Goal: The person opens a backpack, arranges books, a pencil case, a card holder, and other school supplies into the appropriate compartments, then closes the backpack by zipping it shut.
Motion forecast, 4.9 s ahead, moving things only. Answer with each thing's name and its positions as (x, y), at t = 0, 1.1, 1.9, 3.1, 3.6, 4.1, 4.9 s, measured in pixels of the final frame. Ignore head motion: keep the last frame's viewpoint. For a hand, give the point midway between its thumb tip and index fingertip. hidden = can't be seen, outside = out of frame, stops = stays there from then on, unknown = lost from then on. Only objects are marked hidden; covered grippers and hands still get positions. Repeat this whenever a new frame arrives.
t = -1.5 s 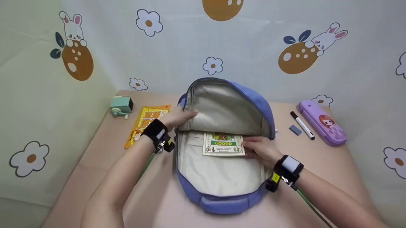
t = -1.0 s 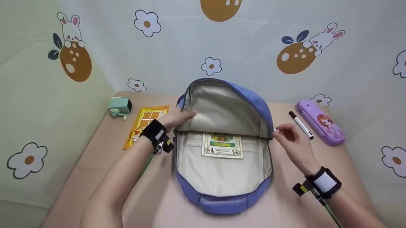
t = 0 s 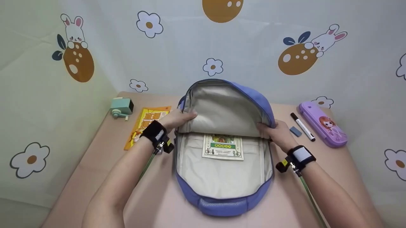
orange book: (147, 125) (147, 125) (147, 125) (151, 128) (145, 117) (164, 111) (228, 169)
left hand: (193, 118) (193, 118) (157, 124) (136, 139) (132, 123) (148, 117) (210, 167)

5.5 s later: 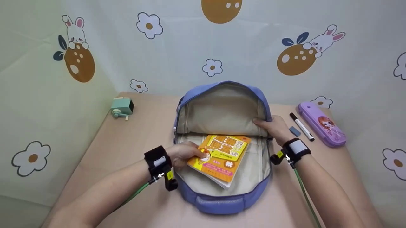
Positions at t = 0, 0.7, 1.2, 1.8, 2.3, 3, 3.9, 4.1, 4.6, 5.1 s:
orange book: (219, 158) (215, 148) (217, 147) (219, 148) (224, 146) (219, 146) hidden hidden hidden hidden
left hand: (205, 157) (202, 146) (203, 146) (212, 156) (216, 149) (188, 118) (178, 149) (179, 156) (183, 166) (179, 172)
right hand: (253, 123) (251, 122) (251, 122) (251, 123) (251, 124) (255, 130) (260, 143) (260, 148) (260, 155) (260, 158)

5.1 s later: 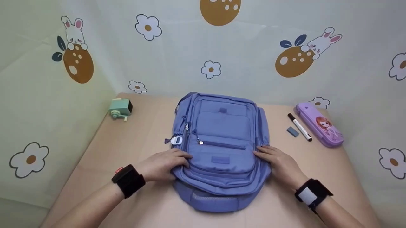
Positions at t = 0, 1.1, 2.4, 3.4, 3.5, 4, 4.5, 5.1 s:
left hand: (178, 173) (182, 181) (171, 139) (170, 140) (169, 141) (167, 154) stops
right hand: (259, 159) (255, 164) (194, 144) unknown

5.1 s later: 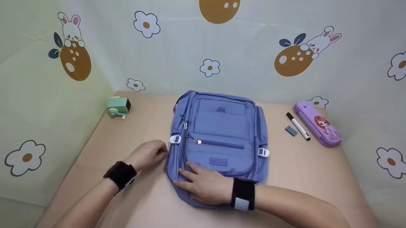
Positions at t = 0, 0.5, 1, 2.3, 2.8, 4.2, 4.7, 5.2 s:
left hand: (164, 155) (160, 170) (160, 171) (167, 185) (169, 186) (193, 198) (193, 196) (192, 191)
right hand: (180, 191) (180, 191) (189, 186) (216, 185) (221, 188) (239, 184) (251, 185) (253, 182)

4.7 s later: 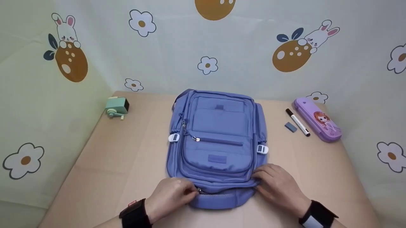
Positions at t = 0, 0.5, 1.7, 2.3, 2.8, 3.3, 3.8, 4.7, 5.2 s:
left hand: (194, 195) (192, 189) (214, 190) (200, 175) (199, 174) (199, 174) (201, 175) (224, 178) (222, 179)
right hand: (251, 182) (253, 179) (251, 175) (232, 189) (221, 187) (241, 189) (248, 189) (246, 188) (263, 182)

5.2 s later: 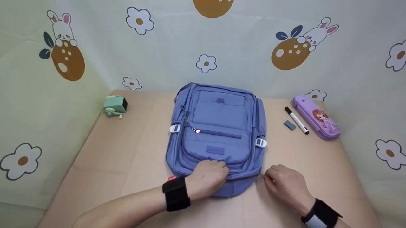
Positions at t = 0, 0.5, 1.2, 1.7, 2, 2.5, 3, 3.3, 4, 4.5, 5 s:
left hand: (222, 178) (228, 178) (251, 173) (249, 172) (248, 171) (247, 170) (247, 171) (247, 171) (247, 172) (250, 170) (236, 161)
right hand: (263, 180) (262, 177) (261, 177) (265, 171) (267, 163) (267, 158) (267, 155) (266, 147) (264, 139) (258, 133) (246, 132)

